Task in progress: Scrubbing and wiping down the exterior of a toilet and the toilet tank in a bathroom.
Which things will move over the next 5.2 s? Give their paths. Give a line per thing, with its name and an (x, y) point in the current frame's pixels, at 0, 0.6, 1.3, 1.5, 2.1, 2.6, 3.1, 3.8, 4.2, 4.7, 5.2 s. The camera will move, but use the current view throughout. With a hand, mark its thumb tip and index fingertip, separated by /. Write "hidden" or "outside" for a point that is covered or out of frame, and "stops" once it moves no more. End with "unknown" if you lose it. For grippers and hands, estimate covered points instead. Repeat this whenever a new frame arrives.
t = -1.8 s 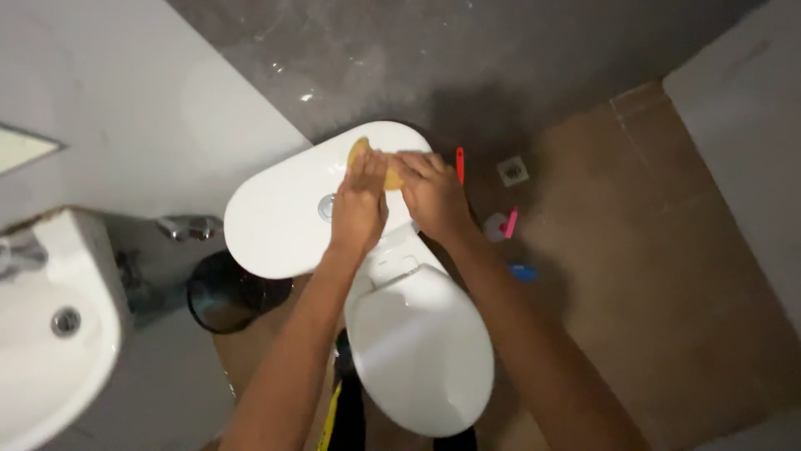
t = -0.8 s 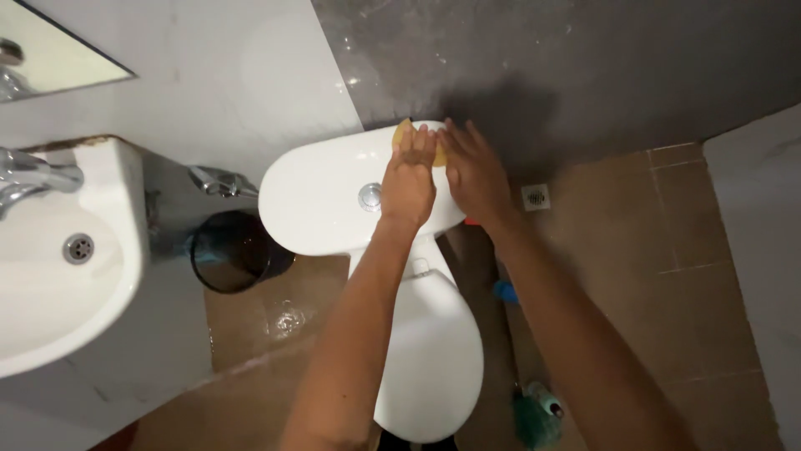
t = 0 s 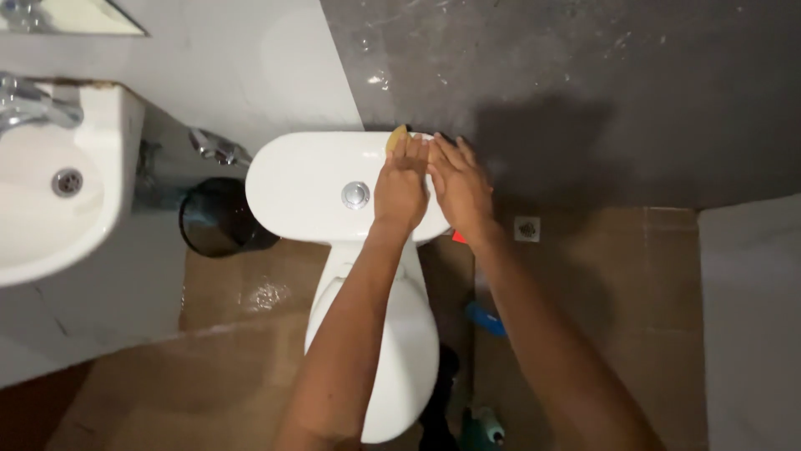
yellow sponge cloth: (414, 147) (422, 190) (292, 168) (256, 216) (244, 173) (304, 241) (376, 172) (412, 210) (416, 167) (418, 177) (416, 178)
left hand: (418, 172)/(426, 142) (407, 210)/(410, 175) (283, 191)/(283, 158) (262, 242)/(249, 207) (246, 191)/(234, 164) (314, 268)/(297, 236) (360, 190)/(363, 156) (404, 239)/(402, 197) (402, 187)/(402, 150) (406, 196)/(411, 158) (386, 220)/(340, 164)
right hand: (432, 171)/(432, 147) (448, 208)/(430, 179) (317, 189)/(303, 155) (286, 229)/(262, 202) (281, 175)/(251, 154) (323, 239)/(301, 232) (403, 185)/(387, 160) (440, 228)/(424, 203) (437, 180)/(424, 158) (426, 196)/(422, 168) (417, 206)/(403, 170)

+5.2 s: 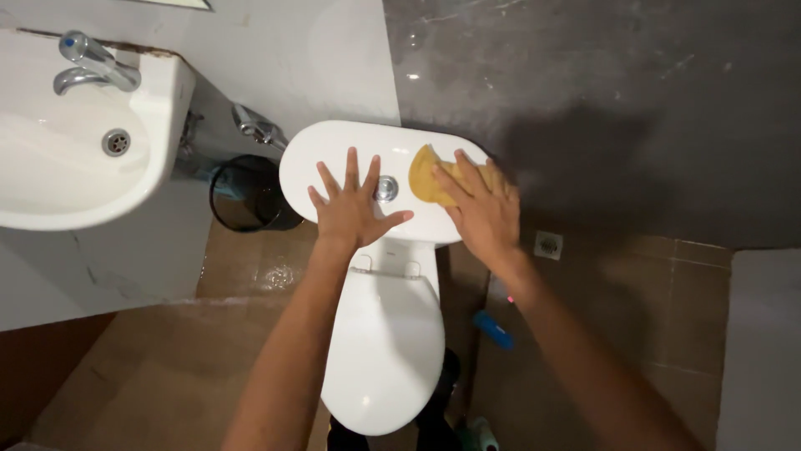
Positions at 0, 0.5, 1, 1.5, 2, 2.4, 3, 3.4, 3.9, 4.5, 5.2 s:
yellow sponge cloth: (448, 179) (435, 153) (430, 162) (427, 183) (428, 161) (438, 177) (436, 162) (435, 163) (432, 205) (438, 181) (446, 148)
left hand: (411, 218)/(373, 155) (408, 220)/(371, 162) (402, 218)/(368, 164) (401, 219)/(368, 167) (401, 216)/(371, 166) stops
right hand: (444, 208)/(436, 170) (430, 183)/(423, 144) (429, 185)/(420, 147) (428, 210)/(418, 172) (430, 179)/(417, 148) (427, 207)/(429, 167) (425, 184)/(429, 150) (426, 185)/(431, 155) (420, 231)/(425, 195) (427, 211)/(430, 173) (438, 176)/(438, 139)

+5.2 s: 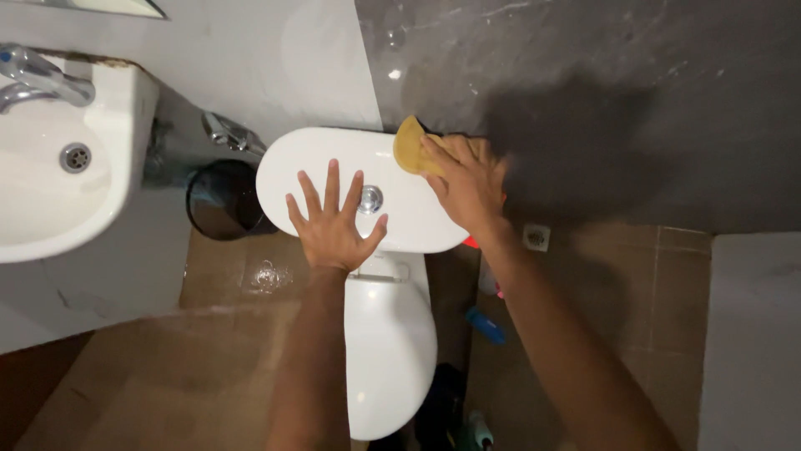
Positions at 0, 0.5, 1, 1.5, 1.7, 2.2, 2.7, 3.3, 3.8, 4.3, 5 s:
yellow sponge cloth: (432, 150) (422, 183) (422, 208) (425, 158) (424, 181) (424, 174) (418, 223) (357, 243) (258, 199) (322, 146) (436, 163)
left hand: (384, 219)/(360, 174) (382, 217)/(358, 174) (374, 216)/(357, 175) (371, 218)/(357, 176) (373, 219)/(358, 177) (372, 221)/(359, 178) (366, 221)/(358, 179) (344, 279)/(340, 237) (250, 228)/(235, 190) (312, 165)/(307, 133) (404, 182)/(420, 151)
right hand: (425, 180)/(423, 141) (420, 210)/(413, 172) (420, 236)/(412, 201) (424, 187)/(417, 147) (421, 211)/(414, 170) (424, 198)/(413, 162) (416, 253)/(411, 214) (364, 268)/(357, 236) (264, 222)/(240, 193) (333, 165)/(317, 139) (444, 190)/(446, 158)

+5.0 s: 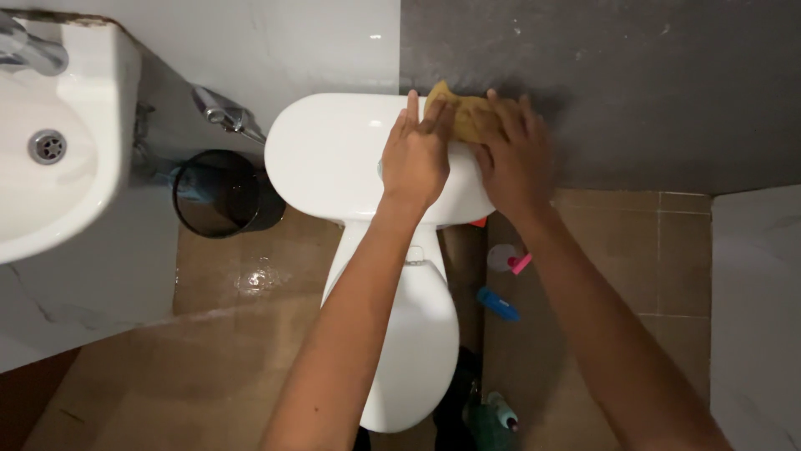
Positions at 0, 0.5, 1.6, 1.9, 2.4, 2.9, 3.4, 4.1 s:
yellow sponge cloth: (467, 118) (341, 122) (303, 149) (316, 199) (395, 199) (395, 122) (427, 200) (384, 151)
left hand: (431, 141)/(449, 105) (321, 149)/(319, 111) (290, 179)/(286, 132) (301, 232)/(307, 188) (390, 228)/(384, 193) (382, 143)/(383, 102) (418, 223)/(418, 194) (372, 177)/(371, 145)
right hand: (475, 149)/(478, 111) (356, 150)/(343, 109) (324, 169)/(300, 136) (335, 215)/(319, 194) (413, 218)/(398, 195) (413, 143)/(396, 113) (447, 212)/(430, 194) (407, 169)/(388, 146)

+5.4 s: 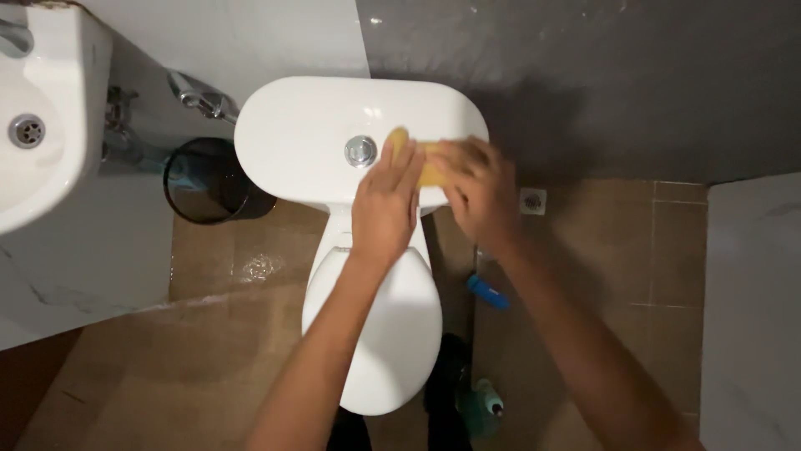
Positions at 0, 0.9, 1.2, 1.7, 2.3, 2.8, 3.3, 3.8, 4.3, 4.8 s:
yellow sponge cloth: (431, 163) (435, 99) (440, 137) (444, 159) (440, 143) (437, 118) (439, 137) (454, 160) (446, 146) (434, 140)
left hand: (414, 185)/(421, 152) (408, 119)/(417, 75) (415, 159)/(425, 125) (440, 184)/(430, 147) (424, 167)/(438, 143) (424, 139)/(435, 115) (424, 150)/(427, 148) (439, 177)/(429, 144) (454, 174)/(456, 138) (446, 162)/(457, 144)
right hand: (447, 181)/(433, 156) (457, 124)/(448, 88) (459, 152)/(450, 134) (462, 180)/(455, 150) (453, 155)/(446, 142) (452, 126)/(443, 114) (452, 147)/(445, 135) (484, 190)/(487, 150) (474, 174)/(468, 144) (467, 151)/(463, 149)

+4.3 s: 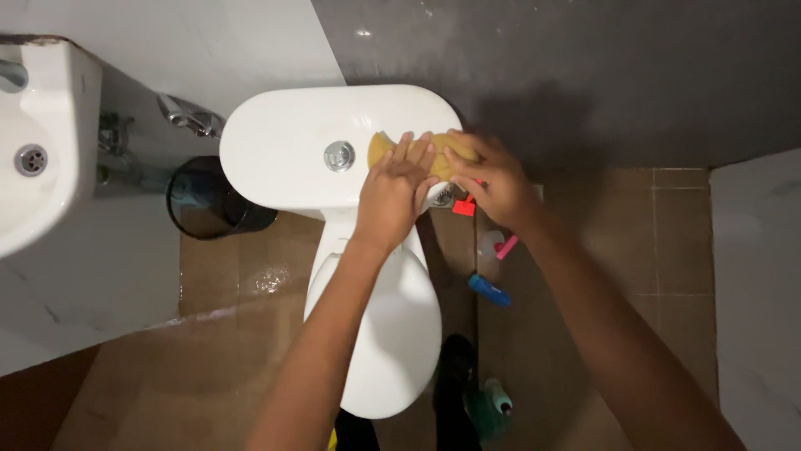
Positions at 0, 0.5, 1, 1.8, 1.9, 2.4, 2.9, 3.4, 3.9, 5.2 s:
yellow sponge cloth: (424, 154) (414, 149) (404, 125) (412, 152) (410, 135) (416, 115) (411, 169) (374, 136) (389, 189) (422, 124)
left hand: (435, 181)/(433, 145) (428, 169)/(437, 150) (419, 135)/(426, 119) (381, 175)/(388, 135) (382, 151)/(389, 115) (389, 133)/(398, 101) (380, 192)/(391, 151) (348, 152)/(356, 117) (361, 212)/(367, 174) (409, 147)/(408, 107)
right hand: (455, 179)/(445, 151) (446, 157)/(441, 155) (434, 128)/(440, 140) (430, 180)/(418, 148) (432, 155)/(420, 127) (441, 139)/(427, 111) (439, 190)/(422, 161) (401, 155)/(383, 124) (423, 206)/(396, 180) (454, 144)/(434, 114)

